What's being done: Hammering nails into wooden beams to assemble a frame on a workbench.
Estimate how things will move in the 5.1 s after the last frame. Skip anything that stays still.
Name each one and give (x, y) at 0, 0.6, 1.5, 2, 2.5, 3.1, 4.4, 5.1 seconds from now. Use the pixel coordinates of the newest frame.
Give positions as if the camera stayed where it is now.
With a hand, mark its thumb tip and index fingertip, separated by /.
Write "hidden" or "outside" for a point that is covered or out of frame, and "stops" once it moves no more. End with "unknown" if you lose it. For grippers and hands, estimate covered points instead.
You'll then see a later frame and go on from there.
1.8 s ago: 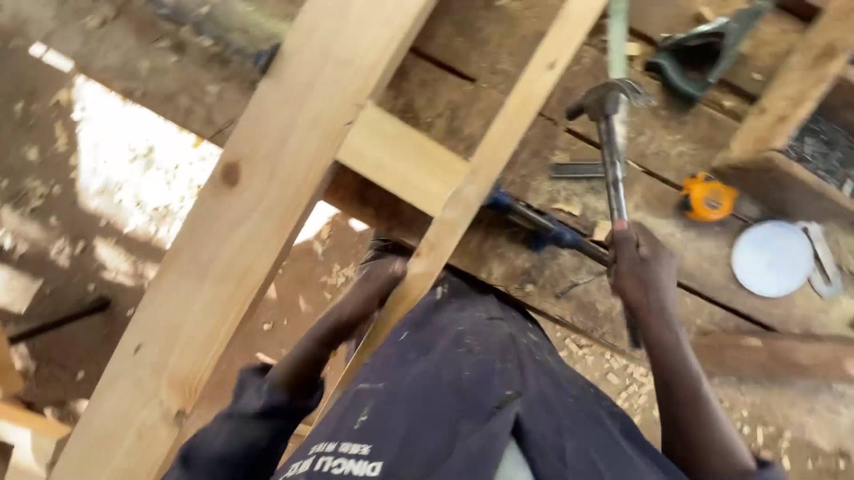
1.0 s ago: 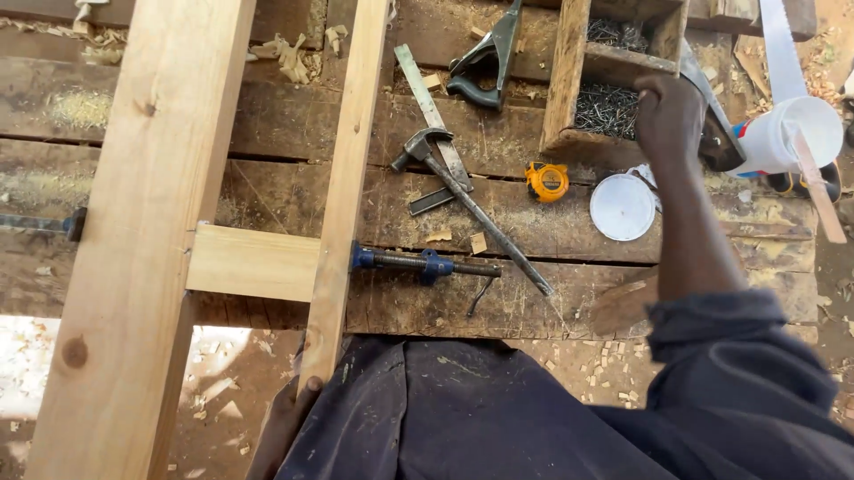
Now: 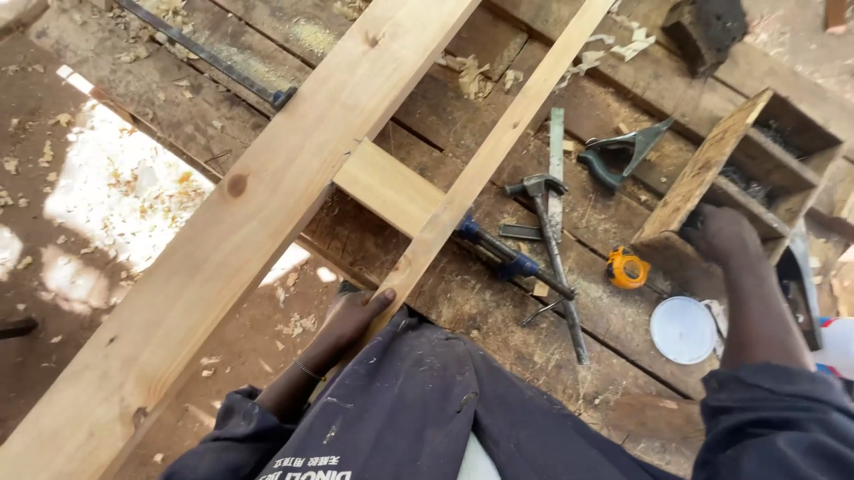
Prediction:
handful of steel nails: hidden (756, 228) (471, 229) (481, 232) (477, 227) (475, 226) (485, 235) (485, 239)
left hand: (394, 289)/(364, 314) (459, 217)/(461, 202) (462, 188)/(510, 173) (476, 198)/(526, 180) (471, 202)/(516, 173) (469, 198)/(513, 175) (479, 199)/(523, 189) (480, 206)/(517, 190)
right hand: (691, 237)/(699, 225) (758, 233)/(766, 231) (513, 210)/(507, 203) (508, 230)/(510, 222) (491, 245)/(485, 235) (502, 234)/(491, 208) (520, 216)/(509, 211) (510, 232)/(496, 225)

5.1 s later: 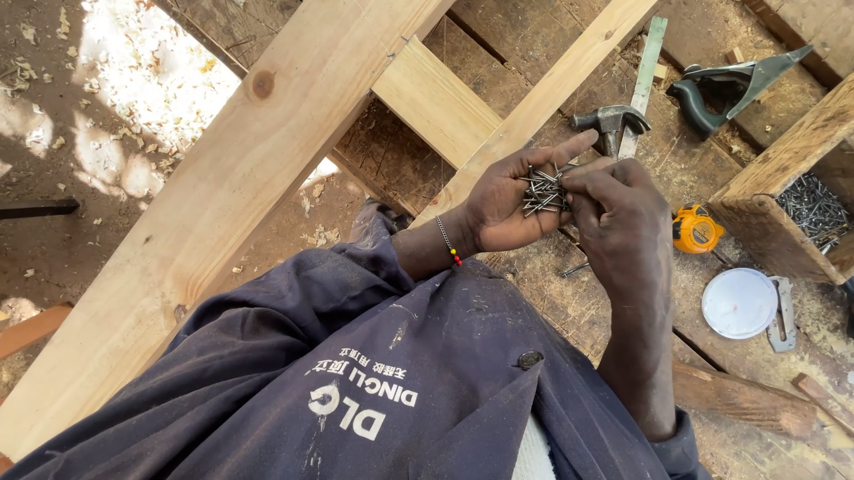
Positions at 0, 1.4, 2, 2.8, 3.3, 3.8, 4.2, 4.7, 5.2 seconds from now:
left hand: (546, 150)/(596, 135) (561, 154)/(606, 150) (562, 152)/(617, 165) (550, 154)/(600, 154) (554, 154)/(597, 157) (543, 138)/(600, 149) (545, 146)/(605, 147) (544, 149)/(597, 141) (542, 149)/(590, 145)
right hand: (580, 189)/(565, 179) (584, 196)/(583, 195) (585, 203)/(587, 198) (569, 189)/(572, 183) (578, 182)/(576, 174) (585, 184)/(584, 179) (550, 206)/(535, 188) (537, 211)/(529, 197) (526, 205)/(524, 194)

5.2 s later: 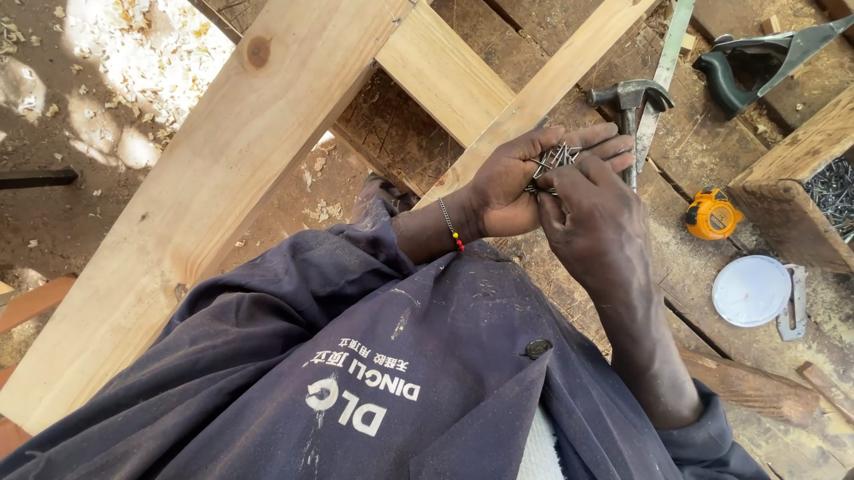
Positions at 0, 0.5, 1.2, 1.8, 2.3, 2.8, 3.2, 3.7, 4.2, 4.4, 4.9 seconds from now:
handful of steel nails: (554, 164) (556, 173) (560, 172) (565, 173) (562, 171) (557, 172) (556, 172) (551, 179) (616, 198) (692, 199) (693, 192)
left hand: (562, 131)/(614, 126) (563, 131)/(615, 130) (564, 134)/(622, 130) (571, 132)/(633, 129) (567, 130)/(625, 122) (555, 124)/(621, 118) (558, 125)/(624, 122) (566, 131)/(621, 127) (644, 164)/(665, 186) (725, 170)/(744, 195) outside/(840, 190)
right hand: (542, 191)/(541, 180) (605, 169)/(608, 156) (572, 193)/(563, 183) (630, 186)/(631, 180) (615, 175)/(597, 157) (537, 218)/(521, 193) (585, 202)/(574, 177) (656, 205)/(663, 180) (634, 277)/(630, 264) (622, 291)/(611, 282) (781, 282)/(778, 264)

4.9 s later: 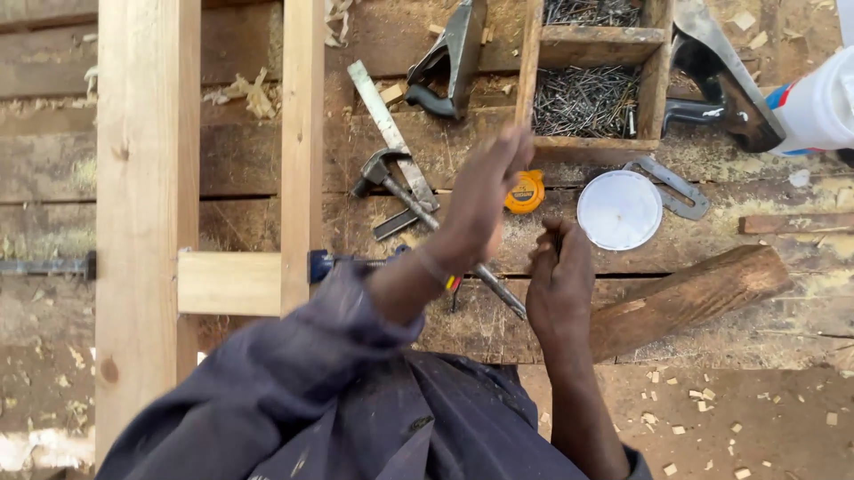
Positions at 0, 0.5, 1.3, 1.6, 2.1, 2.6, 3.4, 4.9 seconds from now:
handful of steel nails: (447, 218) (437, 216) (411, 249) (410, 256) (408, 255) (409, 255) (403, 259) (372, 263)
small bunch of steel nails: hidden hidden (603, 91) (626, 97) (615, 96) hidden hidden hidden
left hand: (512, 134)/(530, 136) (430, 183)/(455, 183) (411, 218)/(436, 222) (410, 225)/(435, 227) (408, 224)/(432, 223) (407, 224)/(432, 225) (399, 224)/(426, 229) (362, 240)/(376, 230)
right hand: (552, 242)/(544, 225) (541, 117)/(529, 100) (606, 81)/(606, 83) (648, 70)/(629, 72) (622, 89)/(618, 69) (638, 91)/(653, 33) (588, 109)/(583, 121) (348, 298)/(360, 307)

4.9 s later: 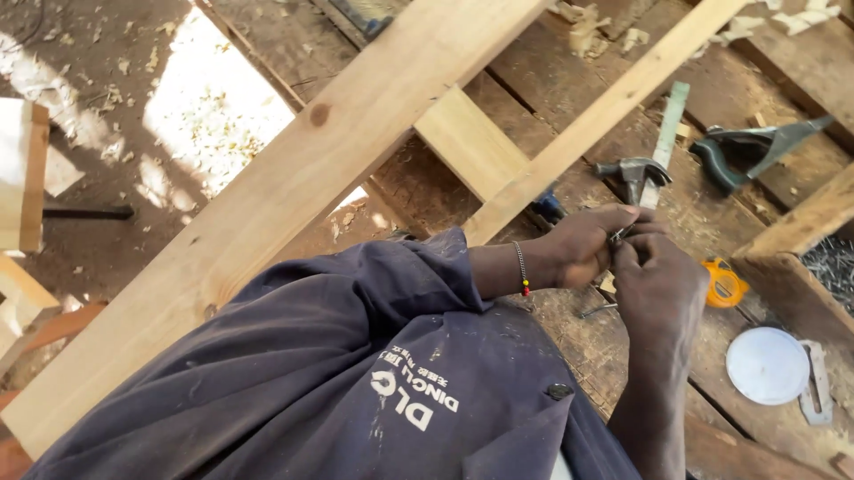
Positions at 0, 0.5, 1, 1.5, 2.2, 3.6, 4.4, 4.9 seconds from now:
metal claw hammer: (635, 187) (635, 187) (635, 187) (668, 241) (613, 258) (588, 233) (562, 240) (556, 244)
handful of steel nails: (619, 235) hidden hidden hidden hidden hidden hidden (464, 271)
left hand: (639, 213)/(657, 217) (600, 251)/(594, 253) (497, 174)/(512, 168) (493, 183)/(490, 179) (499, 190)/(498, 173) (499, 194)/(499, 171) (462, 229)/(471, 231) (465, 250)/(485, 254)
right hand: (627, 245)/(616, 258) (617, 244)/(609, 247) (633, 278)/(639, 276) (667, 277)/(675, 266) (593, 297)/(595, 271) (591, 284)/(602, 227) (569, 294)/(569, 238) (555, 299)/(556, 247)

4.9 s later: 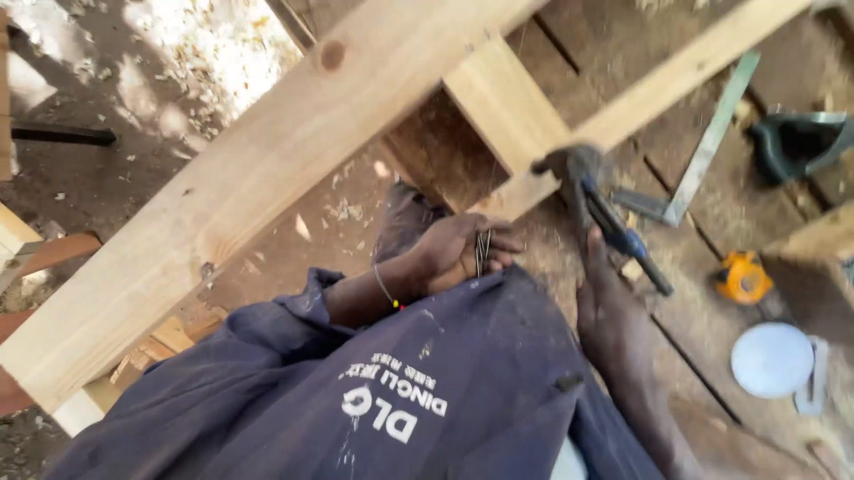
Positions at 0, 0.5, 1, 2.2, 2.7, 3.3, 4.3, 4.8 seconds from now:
metal claw hammer: (584, 233) (576, 239) (570, 249) (642, 246) (629, 244) (606, 236) (594, 232) (606, 233)
left hand: (485, 230)/(506, 236) (493, 226)/(498, 238) (491, 168)/(502, 172) (556, 161)/(555, 159) (553, 159)/(552, 161) (548, 162)/(547, 167) (508, 145)/(490, 167) (511, 147)/(491, 172)
right hand: (577, 292)/(586, 237) (578, 299)/(584, 249) (578, 307)/(583, 257) (624, 294)/(668, 245) (613, 292)/(651, 242) (606, 285)/(630, 228) (603, 282)/(624, 221) (607, 278)/(635, 220)

